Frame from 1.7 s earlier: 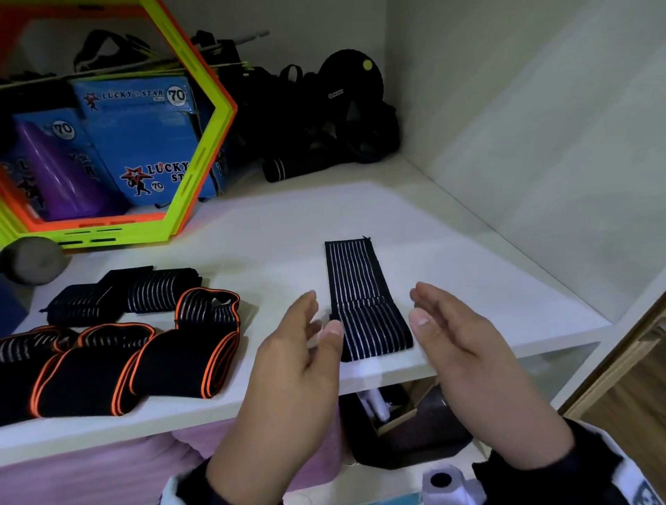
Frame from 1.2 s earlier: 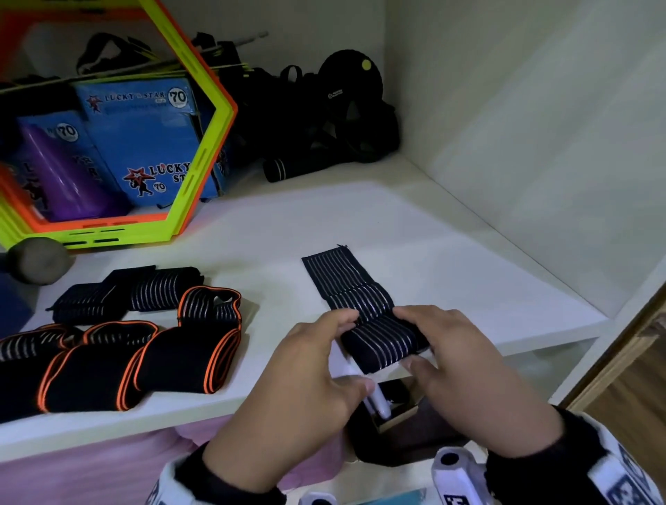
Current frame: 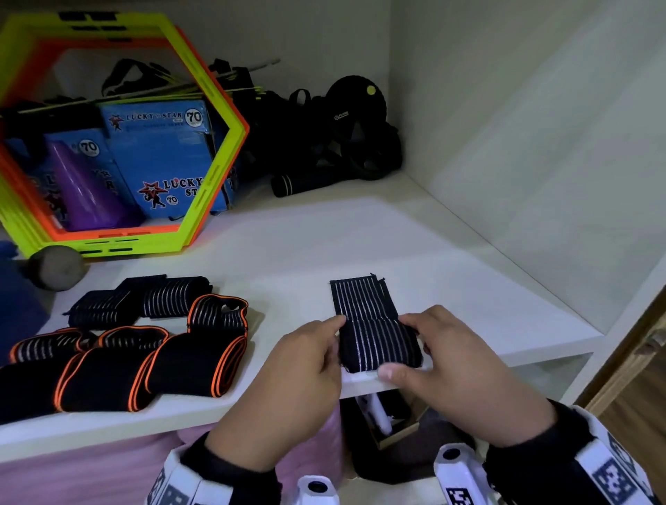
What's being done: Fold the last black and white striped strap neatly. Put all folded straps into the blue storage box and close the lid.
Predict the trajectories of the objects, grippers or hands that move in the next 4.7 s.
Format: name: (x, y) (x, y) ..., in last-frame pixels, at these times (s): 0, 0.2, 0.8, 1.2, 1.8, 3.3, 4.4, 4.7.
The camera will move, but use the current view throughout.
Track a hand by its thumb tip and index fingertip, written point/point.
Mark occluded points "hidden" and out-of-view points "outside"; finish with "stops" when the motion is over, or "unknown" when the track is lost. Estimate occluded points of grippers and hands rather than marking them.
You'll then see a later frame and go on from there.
black and white striped strap: (375, 330) (373, 330) (371, 337) (370, 321) (319, 310) (228, 286) stops
black strap with orange edges: (200, 354) (200, 354) (200, 354) (200, 354) (200, 354) (151, 382) (136, 329) outside
blue plastic storage box: (18, 307) (18, 307) (18, 307) (18, 307) (18, 307) outside outside outside
left hand: (336, 350)/(357, 317) (354, 371)/(355, 316) (340, 318)/(327, 362) (345, 330)/(342, 319) (217, 370)/(215, 349) outside outside outside
right hand: (383, 362)/(392, 312) (391, 363)/(392, 310) (393, 317)/(422, 350) (403, 331)/(399, 316) (346, 290)/(342, 291) (190, 390)/(177, 342) (184, 339)/(166, 281) (40, 243)/(31, 181)

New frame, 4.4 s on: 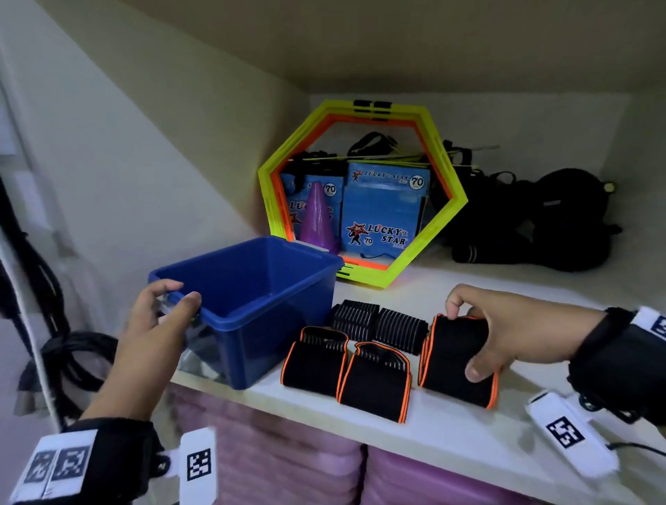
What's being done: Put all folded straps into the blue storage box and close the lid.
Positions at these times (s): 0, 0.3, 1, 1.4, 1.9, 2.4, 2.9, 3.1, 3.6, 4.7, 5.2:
black strap with orange edges: (459, 359) (387, 256) (229, 277) (214, 291) (224, 301) stops
black strap with orange edges: (376, 381) (376, 381) (376, 381) (376, 381) (376, 381) (376, 381) (376, 381) (377, 380) (395, 370) (264, 282) (270, 295)
blue plastic storage box: (250, 307) (246, 305) (235, 310) (226, 300) (224, 297) (227, 302) (242, 302) (245, 304) (248, 304) (230, 304) (237, 304)
left hand: (197, 295)/(189, 287) (199, 292)/(185, 283) (188, 280)/(172, 261) (183, 284)/(171, 261) (186, 284)/(171, 260) (187, 280)/(166, 259) (184, 276)/(168, 257) (186, 277)/(169, 258) (185, 278)/(169, 259) stops
right hand: (468, 381)/(450, 322) (402, 268)/(399, 222) (243, 268)/(252, 263) (235, 292)/(246, 293) (230, 304)/(241, 299) (234, 278)/(245, 273) (339, 311)/(341, 297) (371, 389)/(369, 355) (399, 389)/(384, 372) (259, 281)/(278, 265) (248, 262)/(267, 255)

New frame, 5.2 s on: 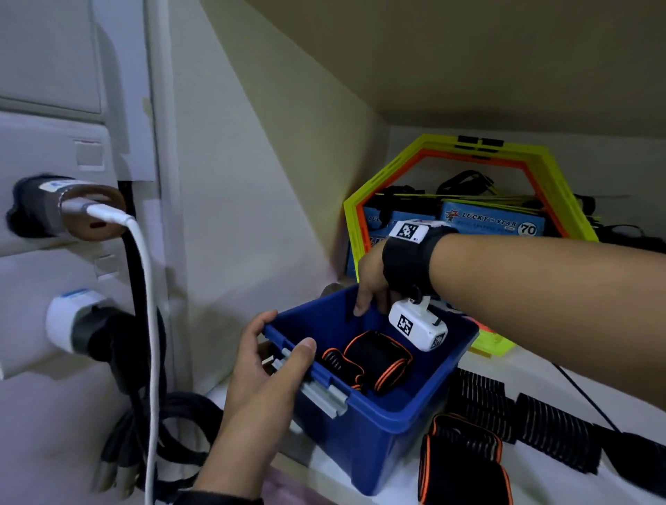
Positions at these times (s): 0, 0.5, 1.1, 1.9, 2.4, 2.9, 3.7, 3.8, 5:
black and white striped strap: (557, 432) (557, 432) (557, 432) (557, 432) (557, 432) (557, 432) (557, 432) (564, 435) (365, 321)
black strap with orange edges: (463, 463) (463, 463) (460, 481) (425, 327) (374, 373) (376, 378) (386, 387) stops
right hand: (359, 316)/(382, 310) (465, 305)/(478, 307) outside/(461, 474) (438, 337)/(401, 307) (389, 384)/(363, 378) (363, 360)/(332, 352) (525, 417)/(512, 384) (539, 438)/(522, 396) (372, 333)/(355, 307)

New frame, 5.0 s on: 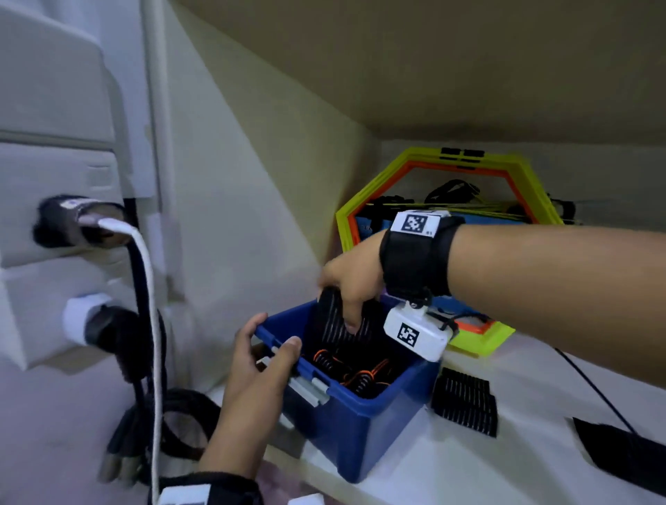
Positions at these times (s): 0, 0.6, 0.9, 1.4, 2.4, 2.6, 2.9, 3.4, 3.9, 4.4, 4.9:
black and white striped strap: (346, 320) (309, 338) (320, 354) stops
black and white striped strap: (464, 401) (464, 401) (464, 401) (464, 401) (495, 325) (448, 283) (399, 309) (397, 353) (399, 367) hidden hidden
blue plastic storage box: (351, 385) (352, 382) (353, 374) (352, 374) (350, 373) (352, 374) (350, 374) (347, 375) (350, 374) (388, 391) (498, 426)
left hand: (293, 336)/(271, 311) (293, 338)/(267, 311) (291, 338)/(268, 312) (288, 336)/(270, 311) (289, 336)/(270, 310) (291, 335)/(271, 311) (290, 336)/(271, 312) (291, 336)/(268, 311) (293, 335)/(270, 311) (309, 339)/(293, 307) (394, 337)/(399, 329)
right hand: (353, 331)/(338, 308) (320, 346)/(292, 342) (380, 290)/(352, 276) (478, 397)/(468, 364) (494, 345)/(473, 329) (430, 282)/(437, 292) (403, 313)/(393, 304) (410, 351)/(380, 339) (418, 300)/(407, 286) (487, 349)/(473, 336) (632, 431)/(611, 397)

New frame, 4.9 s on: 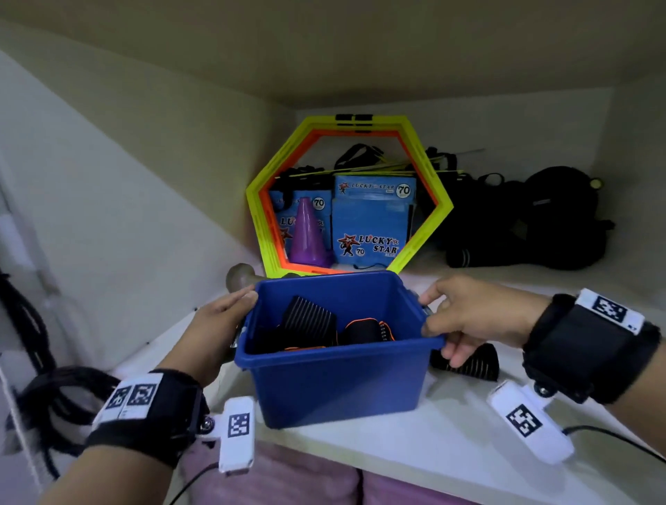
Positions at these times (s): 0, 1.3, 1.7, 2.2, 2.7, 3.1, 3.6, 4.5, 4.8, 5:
black and white striped strap: (470, 361) (468, 364) (440, 256) (377, 317) (369, 329) (371, 329) (371, 329) (371, 329) (371, 329) hidden
blue plastic storage box: (337, 349) (343, 350) (346, 349) (354, 350) (343, 349) (349, 350) (344, 351) (446, 363) hidden hidden
left hand: (256, 293)/(266, 287) (271, 319)/(286, 284) (270, 320)/(283, 283) (270, 323)/(282, 281) (276, 320)/(277, 281) (274, 324)/(282, 283) (275, 305)/(284, 282) (374, 307)/(385, 297) unknown
right hand: (426, 334)/(421, 312) (468, 373)/(457, 343) (439, 261)/(424, 237) (376, 303)/(365, 294) (364, 313)/(355, 302) (360, 300)/(345, 289) (434, 312)/(440, 306) (582, 338)/(598, 325) unknown

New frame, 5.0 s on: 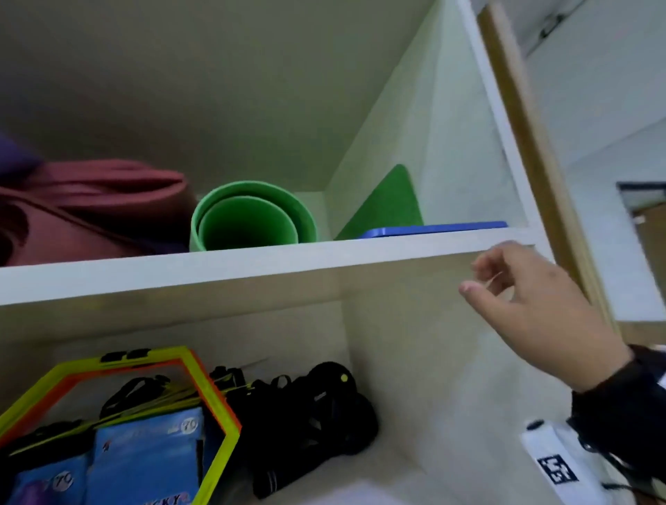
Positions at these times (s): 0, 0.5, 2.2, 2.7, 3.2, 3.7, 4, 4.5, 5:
blue box lid with black handle: (435, 229) hidden outside outside outside outside outside outside outside

